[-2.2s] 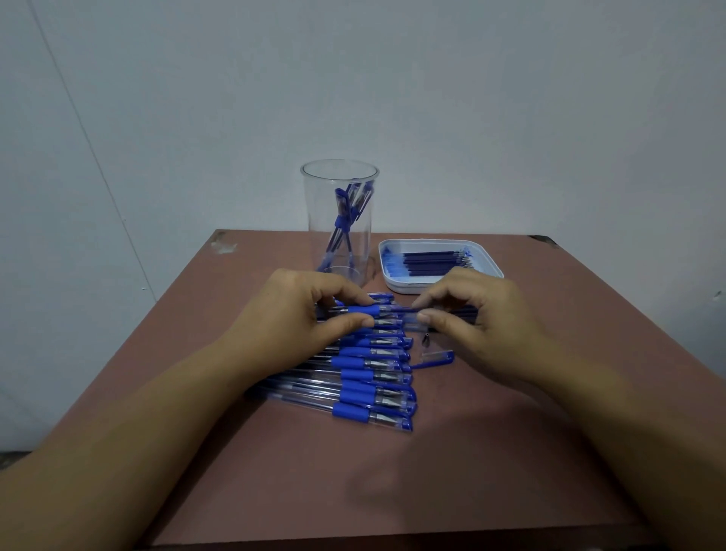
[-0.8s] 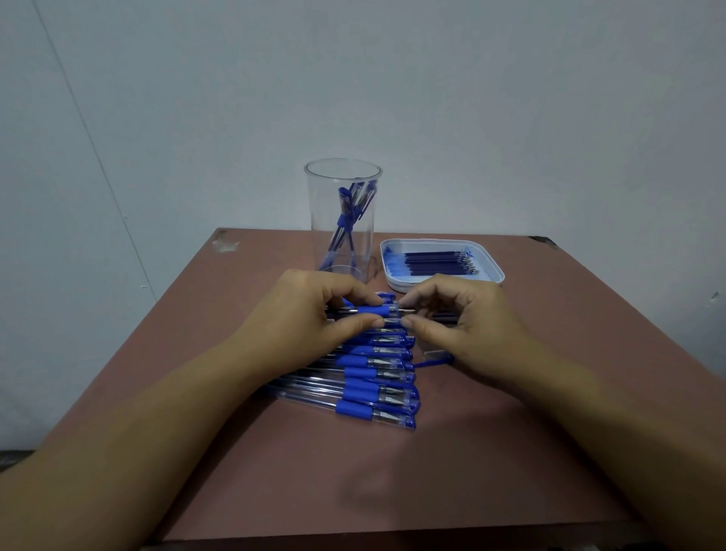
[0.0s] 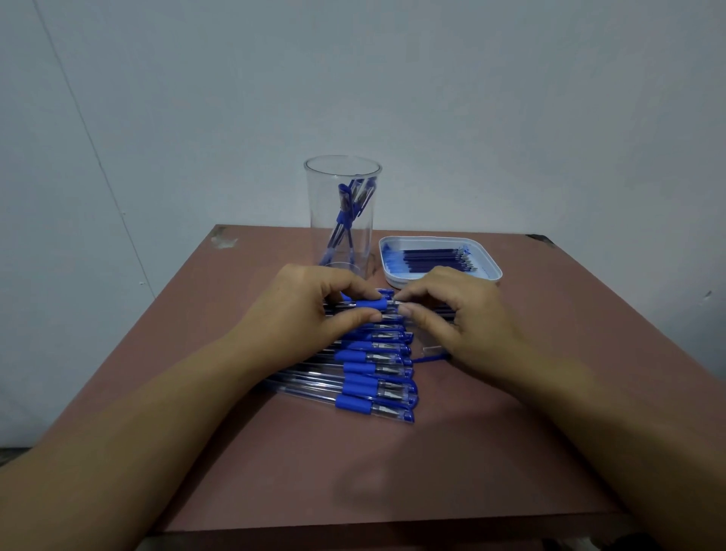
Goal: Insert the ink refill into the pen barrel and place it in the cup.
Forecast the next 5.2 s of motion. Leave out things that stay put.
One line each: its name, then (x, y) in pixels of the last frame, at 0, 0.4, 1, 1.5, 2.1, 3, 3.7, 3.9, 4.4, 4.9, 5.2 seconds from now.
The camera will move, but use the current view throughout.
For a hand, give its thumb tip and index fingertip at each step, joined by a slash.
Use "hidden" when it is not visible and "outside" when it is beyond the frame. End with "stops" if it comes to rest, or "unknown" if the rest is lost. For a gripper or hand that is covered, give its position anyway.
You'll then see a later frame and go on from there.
clear pen with blue grip: (343, 304) (344, 304) (346, 306) (342, 297) (352, 305) (416, 130) (347, 214) (349, 216) hidden hidden hidden
blue pen cap: (432, 356) (432, 356) (432, 356) (440, 348) (424, 302) (477, 113) (363, 178) hidden hidden hidden hidden
silver pen tip: (396, 304) (398, 303) (401, 304) (399, 292) (410, 301) hidden hidden hidden hidden hidden hidden
clear pen with blue grip: hidden hidden hidden hidden hidden hidden hidden hidden hidden (349, 322) (359, 300)
left hand: (379, 315)/(382, 297) (379, 314)/(382, 295) (381, 315)/(388, 296) (363, 303)/(379, 283) (382, 310)/(392, 286) (341, 259)/(320, 147) (342, 255)/(330, 164) (341, 253)/(326, 159) (385, 352)/(368, 283) (384, 358)/(369, 299) (389, 330)/(386, 278)
right hand: (401, 304)/(398, 297) (401, 305)/(396, 292) (399, 309)/(400, 300) (441, 350)/(439, 339) (421, 308)/(418, 294) (462, 114)/(492, 96) (364, 178)/(357, 168) (377, 189)/(373, 159) (398, 329)/(396, 323) (398, 322)/(399, 325) (415, 293)/(418, 295)

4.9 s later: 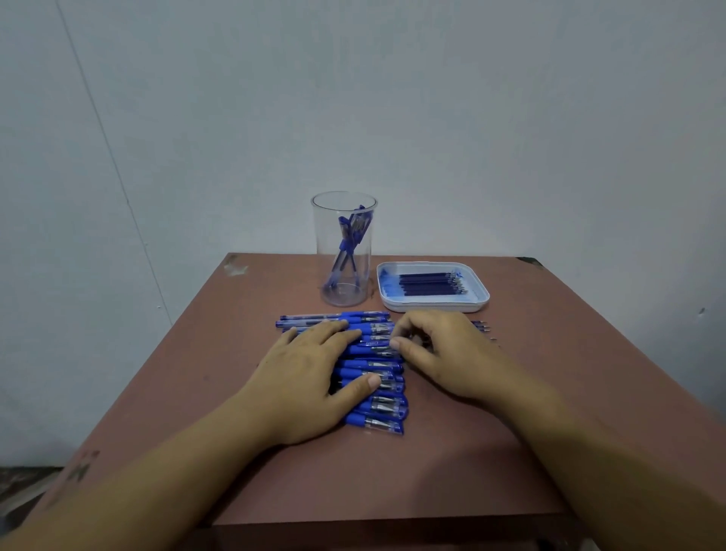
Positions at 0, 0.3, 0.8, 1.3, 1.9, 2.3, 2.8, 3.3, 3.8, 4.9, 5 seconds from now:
clear pen with blue grip: (346, 342) (354, 322) (359, 321) (353, 323) (356, 327) (344, 326) (346, 323) (352, 329) (350, 329) stops
blue pen cap: hidden (395, 319) (405, 313) (401, 317) (408, 320) (429, 314) (423, 371) stops
left hand: (376, 375)/(365, 322) (381, 349)/(379, 303) (388, 329)/(387, 309) (382, 322)/(388, 306) (381, 326)/(400, 313) (369, 332)/(374, 314) (378, 326)/(379, 309) (383, 337)/(384, 316) (378, 331)/(388, 309) stops
right hand: (391, 342)/(391, 345) (405, 316)/(406, 318) (404, 316)/(401, 306) (405, 313)/(401, 314) (414, 313)/(410, 316) (430, 321)/(432, 314) (428, 377)/(431, 367) (395, 327)/(395, 333) (398, 324)/(396, 326) (397, 321)/(398, 328) (395, 327)/(397, 329)

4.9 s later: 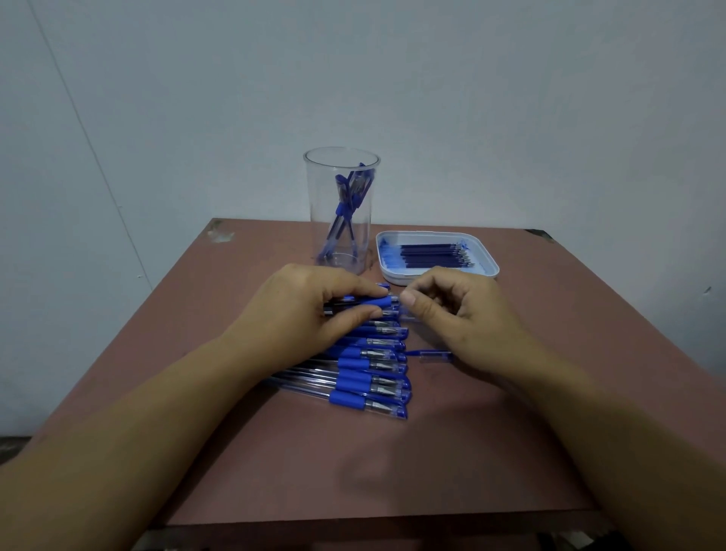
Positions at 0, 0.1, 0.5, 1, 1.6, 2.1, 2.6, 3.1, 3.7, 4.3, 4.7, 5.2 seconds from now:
clear pen with blue grip: (343, 303) (342, 304) (343, 305) (343, 304) (339, 303) (345, 307) (341, 306) (335, 303) (332, 300) (330, 293) stops
silver pen tip: (398, 299) (397, 300) (398, 302) (407, 301) (415, 339) stops
blue ink refill: hidden hidden hidden hidden (403, 301) (406, 304) (408, 302) (433, 298) (450, 301) stops
left hand: (380, 307)/(387, 285) (379, 307)/(386, 285) (378, 311)/(387, 286) (375, 309)/(382, 285) (371, 308)/(379, 285) (381, 313)/(386, 290) (380, 312)/(385, 289) (368, 308)/(375, 286) (360, 306)/(370, 284) (358, 300)/(367, 280) (355, 299)/(365, 279) (361, 297)/(371, 278)
right hand: (402, 295)/(401, 303) (398, 302)/(400, 303) (396, 308)/(395, 300) (399, 308)/(399, 296) (422, 334)/(403, 337) (399, 314)/(402, 304) (414, 310)/(412, 299) (442, 303)/(442, 296) (466, 309)/(466, 306) (454, 259)/(449, 255) (437, 267)/(436, 263) (436, 269)/(439, 269)

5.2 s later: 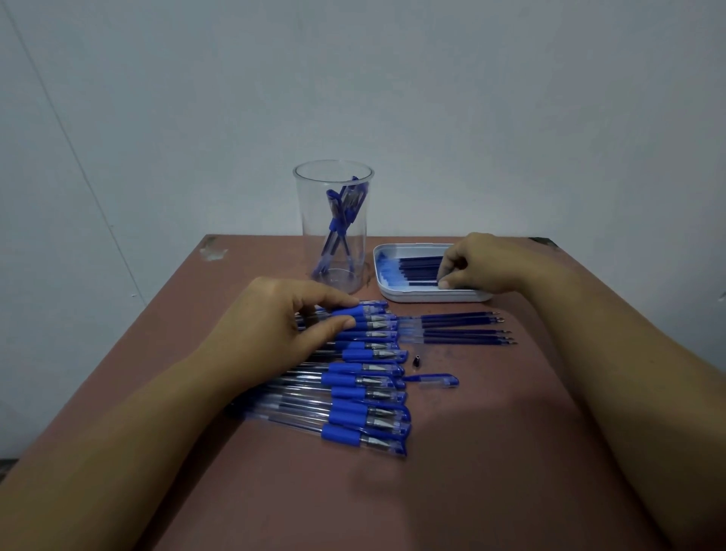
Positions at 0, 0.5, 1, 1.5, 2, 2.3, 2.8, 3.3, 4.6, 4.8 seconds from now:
clear pen with blue grip: (320, 315) (318, 312) (320, 313) (317, 314) (326, 324) (327, 326) (329, 328) (329, 325) (335, 329) (334, 329)
silver pen tip: (416, 362) (416, 362) (416, 362) (416, 362) (416, 362) (416, 362) (416, 362) (414, 359) (402, 325) (402, 324)
blue ink refill: (427, 283) (440, 274) (443, 303) (433, 315) (415, 316) (411, 320) (398, 322) hidden hidden hidden
left hand: (354, 321)/(366, 298) (353, 319)/(364, 294) (351, 318)/(360, 296) (348, 316)/(359, 296) (362, 330)/(371, 305) (365, 332)/(373, 306) (367, 334)/(375, 308) (367, 331)/(375, 307) (374, 334)/(382, 311) (371, 335)/(381, 310)
right hand: (437, 283)/(440, 283) (458, 270)/(456, 269) (451, 307)/(448, 306) (443, 322)/(436, 318) (420, 326)/(406, 299) (426, 326)/(422, 320) (414, 324)/(418, 323) (406, 356)/(408, 351) (399, 334)/(392, 317) (401, 333)/(398, 318)

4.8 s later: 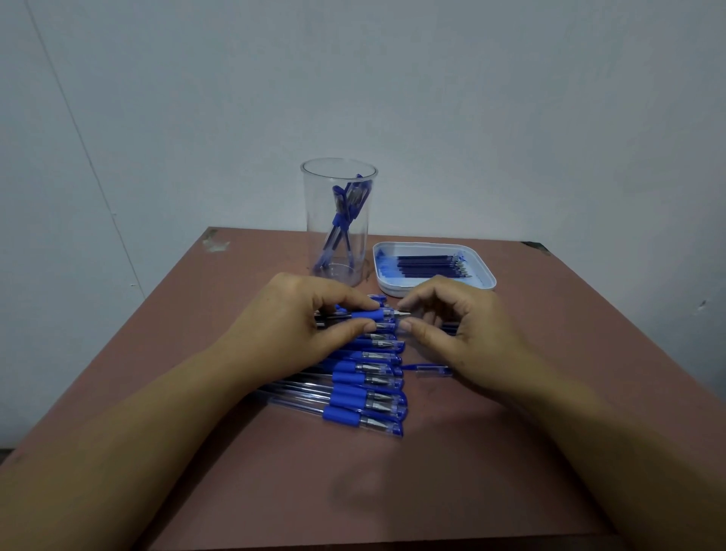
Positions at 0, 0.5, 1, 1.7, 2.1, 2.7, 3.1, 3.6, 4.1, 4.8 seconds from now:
clear pen with blue grip: (337, 317) (337, 318) (337, 317) (338, 318) (339, 318) (334, 315) (336, 316) (343, 320) (344, 311) (391, 140)
blue pen cap: (428, 368) (428, 368) (428, 368) (428, 368) (428, 368) (428, 368) (430, 312) (404, 318) (406, 309) (439, 112)
left hand: (372, 323)/(382, 301) (373, 323)/(380, 300) (373, 322)/(380, 300) (374, 324)/(382, 301) (377, 324)/(384, 300) (369, 321)/(375, 300) (370, 324)/(376, 303) (374, 325)/(374, 306) (380, 320)/(378, 296) (336, 253)/(321, 161)
right hand: (400, 323)/(397, 308) (398, 318)/(391, 307) (397, 325)/(394, 305) (395, 321)/(393, 310) (393, 321)/(391, 308) (418, 368)/(419, 348) (425, 322)/(429, 313) (394, 324)/(395, 310) (392, 311)/(395, 306) (421, 122)/(451, 104)

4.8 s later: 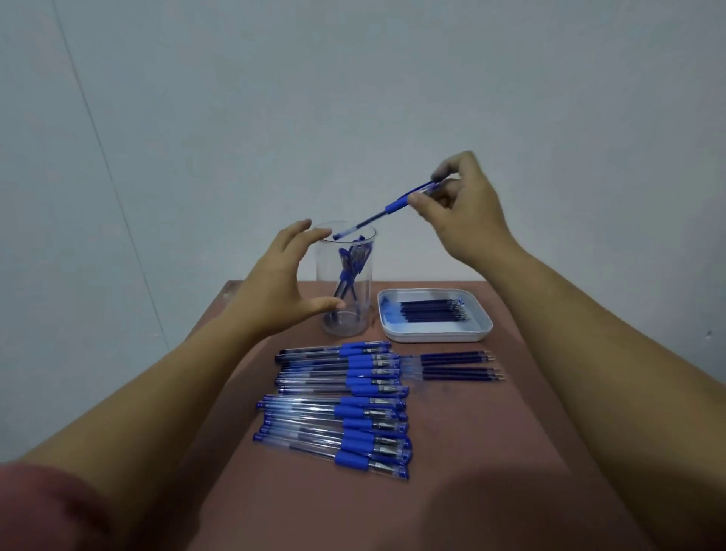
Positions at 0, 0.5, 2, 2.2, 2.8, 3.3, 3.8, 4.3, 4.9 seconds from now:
clear pen with blue grip: (387, 210) (348, 277) hidden hidden hidden hidden hidden hidden hidden
blue pen cap: (425, 189) (360, 246) hidden hidden hidden hidden hidden hidden hidden
clear pen with blue grip: hidden hidden (338, 387) (338, 387) (346, 377) (340, 352) (340, 356) (342, 364) (345, 362)
blue pen cap: hidden hidden (385, 386) (384, 386) (387, 373) (387, 343) (384, 352) (389, 356) (389, 357)
left hand: (343, 306)/(328, 227) (345, 306)/(329, 229) (378, 423)/(369, 356) (379, 423)/(368, 356) (378, 416)/(372, 355) (348, 356)/(364, 335) (358, 354)/(366, 336) (364, 356)/(384, 349) (366, 358)/(385, 350)
right hand: (411, 195)/(435, 180) (356, 234)/(351, 237) (379, 392)/(381, 388) (380, 392)/(379, 394) (398, 374)/(395, 380) (386, 352)/(382, 336) (383, 349)/(384, 349) (391, 354)/(388, 348) (392, 351)/(395, 358)

